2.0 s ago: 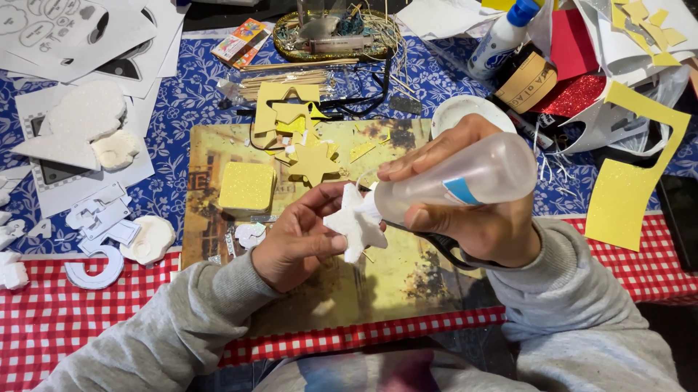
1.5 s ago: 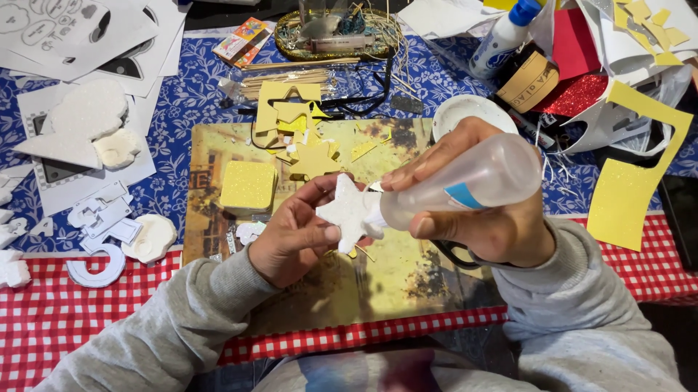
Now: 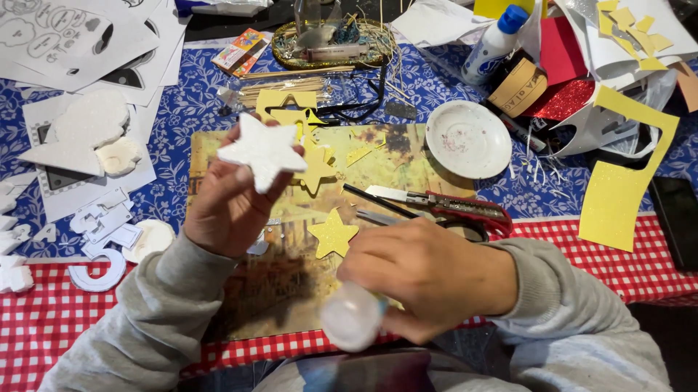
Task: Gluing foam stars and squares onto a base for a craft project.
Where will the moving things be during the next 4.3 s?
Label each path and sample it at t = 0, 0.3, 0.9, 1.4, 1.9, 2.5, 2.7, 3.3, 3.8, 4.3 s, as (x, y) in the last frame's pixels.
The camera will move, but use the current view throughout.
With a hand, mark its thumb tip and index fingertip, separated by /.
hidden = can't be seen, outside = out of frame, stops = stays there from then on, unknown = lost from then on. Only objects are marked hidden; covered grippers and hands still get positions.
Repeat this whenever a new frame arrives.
white foam star: (263, 150) (262, 145) (280, 155) (284, 158) (295, 172) (305, 187) (303, 187) (316, 199) stops
clear glue bottle with blue label: (365, 305) (432, 140) (435, 106) (430, 112) stops
yellow glitter star cutout: (314, 167) (314, 167) (314, 167) (314, 167) (335, 168) (358, 170) (361, 124) (346, 190) (337, 188) (333, 188)
left hand: (246, 172)/(254, 121) (247, 164)/(245, 117) (265, 173)/(264, 123) (270, 177)/(270, 128) (281, 201)/(280, 134) (290, 214)/(300, 146) (286, 212)/(298, 149) (320, 228)/(321, 163) stops
right hand: (370, 317)/(351, 275) (428, 143)/(415, 141) (416, 130)/(423, 120) (419, 128)/(425, 122) (321, 188)/(332, 165) (356, 171)/(364, 160) (382, 137)/(390, 129) (365, 217)/(369, 209) (354, 222)/(356, 202) (354, 223)/(348, 208)

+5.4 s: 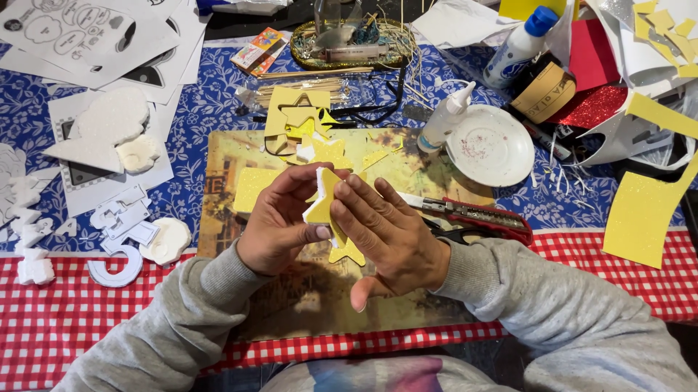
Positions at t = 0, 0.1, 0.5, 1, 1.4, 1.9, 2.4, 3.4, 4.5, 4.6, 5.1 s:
white foam star: (323, 203) (321, 203) (327, 203) (344, 200) (340, 196) (339, 196) (339, 195) (341, 198) (337, 193) stops
yellow glitter star cutout: (332, 203) (332, 205) (336, 203) (351, 205) (346, 200) (343, 198) (341, 197) (342, 201) (339, 197) stops
left hand: (330, 237)/(327, 170) (322, 237)/(326, 169) (321, 236)/(318, 171) (314, 240)/(326, 136) (333, 211)/(326, 176) (328, 207)/(322, 184) (327, 205)/(322, 186) (328, 207)/(325, 188) (324, 202)/(318, 183) (324, 203)/(319, 183) (290, 183)/(311, 171)
right hand: (352, 306)/(340, 201) (368, 307)/(358, 203) (366, 220)/(353, 167) (364, 215)/(365, 156) (355, 213)/(361, 158) (358, 206)/(360, 160) (358, 197)/(358, 163) (359, 201)/(356, 165) (364, 189)/(365, 157) stops

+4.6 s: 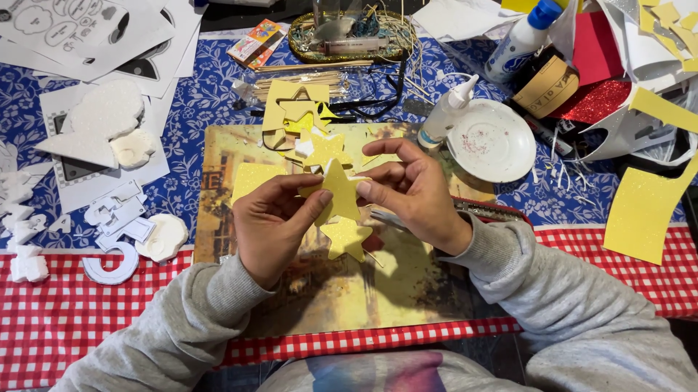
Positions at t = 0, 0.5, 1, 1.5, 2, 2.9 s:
left hand: (323, 198)/(319, 178) (289, 178)/(311, 166) (323, 198)/(326, 180) (326, 210)/(329, 179) (240, 156)/(253, 162) (333, 203)/(315, 191)
right hand: (366, 185)/(366, 153) (366, 183)/(369, 154) (367, 181)/(369, 150) (372, 177)/(374, 145) (374, 178)/(378, 138) (376, 175)/(380, 136)

